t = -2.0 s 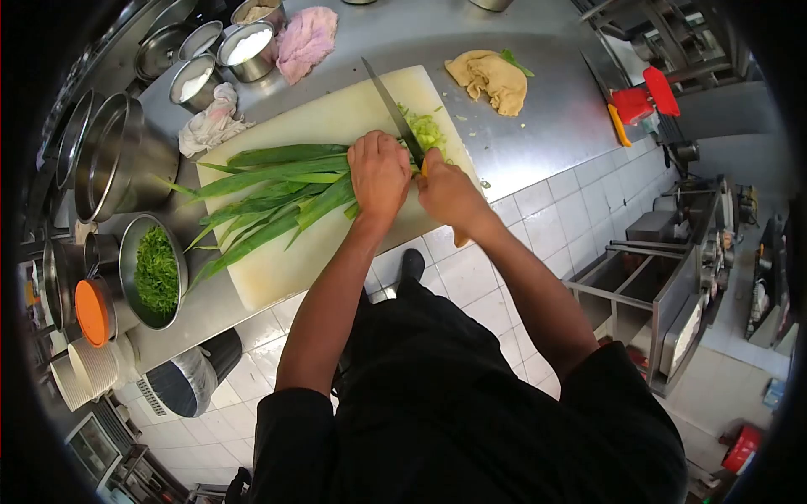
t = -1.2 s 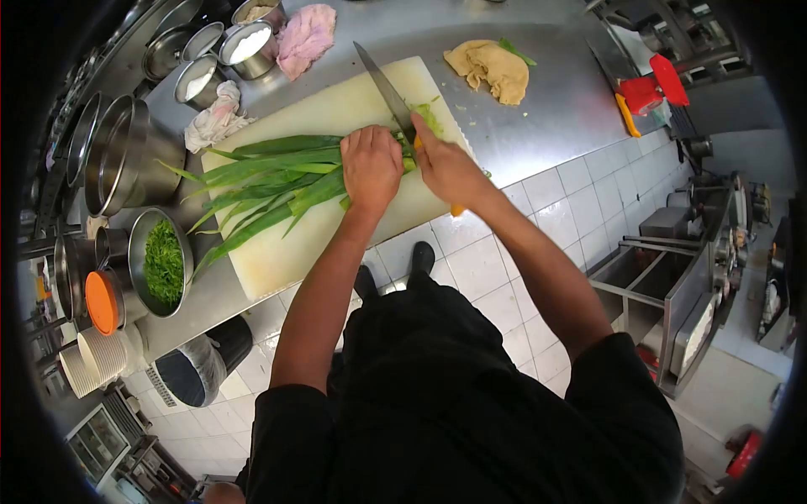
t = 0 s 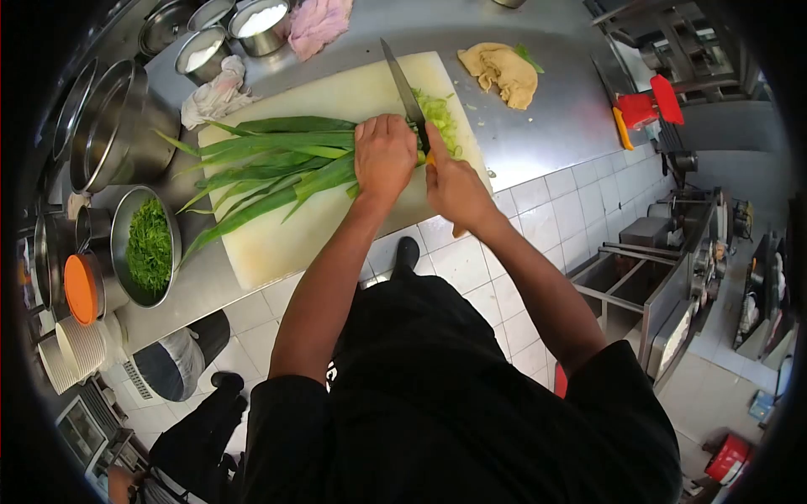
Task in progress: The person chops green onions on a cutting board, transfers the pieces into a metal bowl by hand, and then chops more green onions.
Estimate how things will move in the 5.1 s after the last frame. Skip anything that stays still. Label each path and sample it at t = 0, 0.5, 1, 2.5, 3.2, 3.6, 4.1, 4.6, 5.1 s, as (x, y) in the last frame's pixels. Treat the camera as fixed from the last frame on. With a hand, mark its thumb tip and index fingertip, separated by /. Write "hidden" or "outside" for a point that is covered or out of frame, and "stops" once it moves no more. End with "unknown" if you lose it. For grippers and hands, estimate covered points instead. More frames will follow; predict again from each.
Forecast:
chef's knife with orange handle: (421, 134) (427, 140) (424, 145) (427, 159) (418, 132) (432, 147) (421, 162) (430, 180) (416, 132)
left hand: (407, 130)/(401, 126) (407, 132)/(402, 129) (407, 132)/(403, 131) (404, 136)/(398, 136) (401, 132)/(397, 132) (400, 133)/(398, 131) (398, 131)/(395, 129) (393, 129)/(388, 134) (392, 130)/(386, 134)
right hand: (432, 175)/(434, 125) (444, 181)/(444, 132) (435, 187)/(438, 139) (440, 201)/(443, 151) (427, 166)/(432, 118) (448, 179)/(446, 131) (434, 212)/(437, 157) (446, 227)/(447, 170) (426, 169)/(427, 120)

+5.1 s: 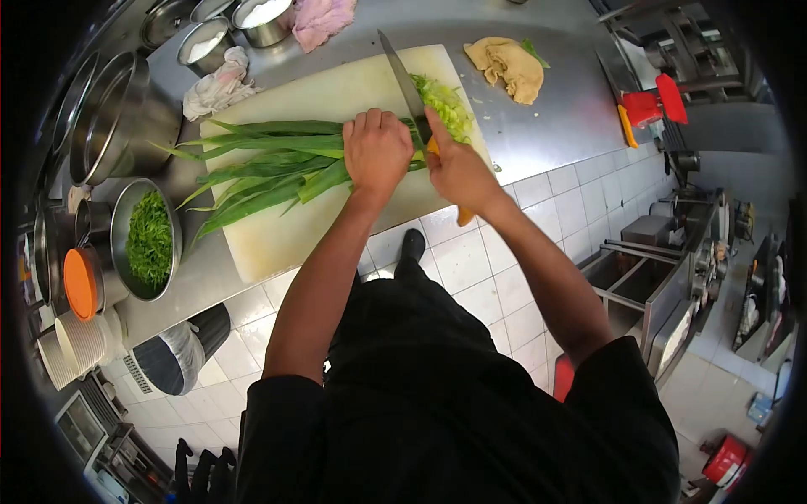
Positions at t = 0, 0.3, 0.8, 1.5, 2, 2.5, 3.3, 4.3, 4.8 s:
chef's knife with orange handle: (422, 125) (430, 148) (419, 139) (423, 145) (415, 126) (429, 141) (413, 113) (429, 159) (415, 151)
right hand: (432, 162)/(433, 113) (445, 186)/(445, 132) (428, 187)/(431, 135) (437, 191)/(437, 135) (426, 171)/(427, 121) (447, 181)/(444, 128) (430, 146)/(426, 95) (454, 205)/(442, 146) (430, 210)/(430, 154)

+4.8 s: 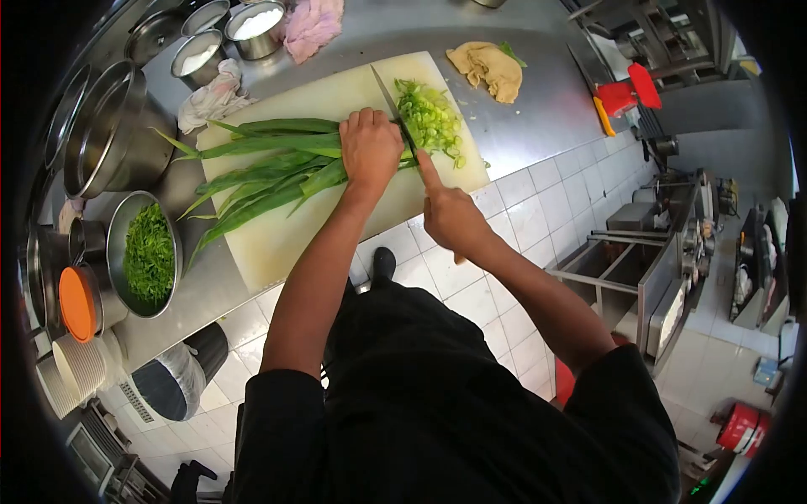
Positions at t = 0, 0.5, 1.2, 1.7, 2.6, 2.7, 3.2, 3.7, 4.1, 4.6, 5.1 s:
chef's knife with orange handle: (412, 150) (419, 137) (406, 139) (422, 146) (431, 182) (424, 178) (414, 135) (415, 165) (407, 128) (422, 177) (409, 126)
right hand: (430, 205)/(426, 153) (446, 175)/(430, 126) (421, 183)/(414, 132) (446, 184)/(434, 137) (468, 248)/(451, 184) (454, 244)/(441, 180) (435, 170)/(422, 121) (432, 219)/(426, 163) (427, 161)/(417, 113) (446, 230)/(436, 170) (432, 155)/(415, 106)

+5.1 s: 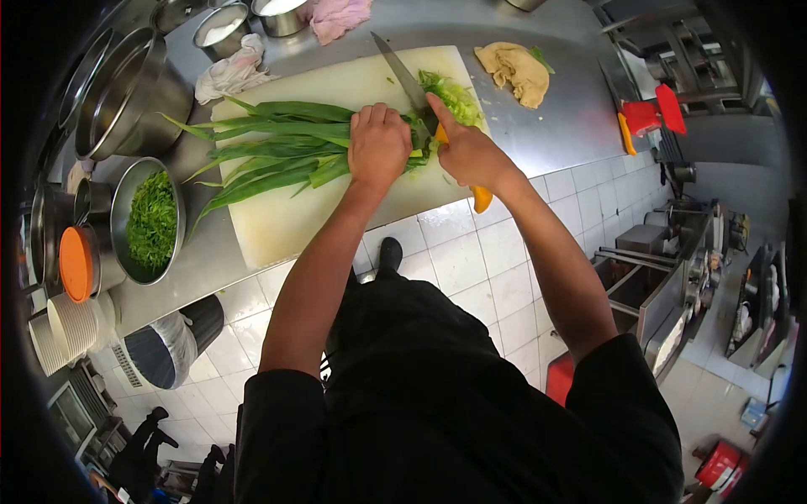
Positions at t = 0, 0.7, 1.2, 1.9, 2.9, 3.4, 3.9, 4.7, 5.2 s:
chef's knife with orange handle: (429, 118) (436, 172) (414, 117) (422, 139) (438, 110) (506, 99) (497, 100) stops
bunch of green onions: (303, 144) (304, 144) (303, 140) (303, 144) (303, 143) (304, 152) (299, 160) (304, 149) (313, 149)
right hand: (449, 150)/(437, 98) (457, 224)/(453, 162) (429, 153)/(426, 103) (444, 183)/(436, 133) (447, 146)/(448, 95) (505, 118)/(515, 95) (381, 285)/(351, 268) (404, 178)/(406, 166) (422, 151)/(419, 143)

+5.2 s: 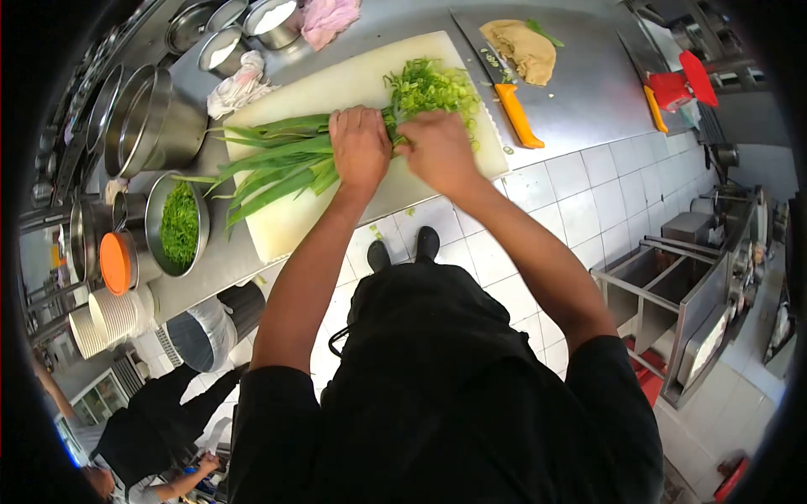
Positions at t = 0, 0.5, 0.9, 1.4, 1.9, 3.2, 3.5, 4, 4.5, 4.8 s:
chef's knife with orange handle: (498, 79) (501, 75) (443, 127) (408, 154) (406, 181) (406, 179) (392, 124) (395, 149) (395, 150) (392, 106)
right hand: (407, 142)/(404, 135) (515, 110)/(521, 82) (460, 176)/(470, 140) (427, 188)/(428, 138) (427, 235)/(425, 180) (434, 238)/(430, 180) (405, 165)/(406, 120) (407, 188)/(410, 138) (411, 202)/(412, 154) (401, 135)/(404, 93)

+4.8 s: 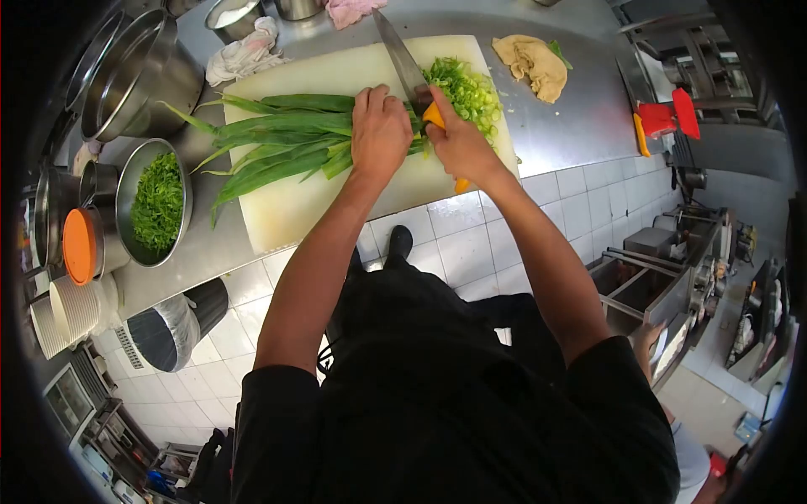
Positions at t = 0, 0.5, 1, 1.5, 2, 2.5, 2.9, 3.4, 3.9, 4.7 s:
chef's knife with orange handle: (421, 100) (426, 131) (422, 137) (422, 142) (428, 160) (424, 124) (412, 124) (430, 168) (416, 110) (409, 139)
right hand: (430, 131)/(436, 90) (439, 172)/(443, 120) (436, 188)/(440, 136) (432, 202)/(439, 149) (441, 217)/(446, 158) (437, 162)/(439, 113) (422, 175)/(429, 123) (447, 218)/(448, 161) (428, 144)/(427, 97) (418, 204)/(423, 147)

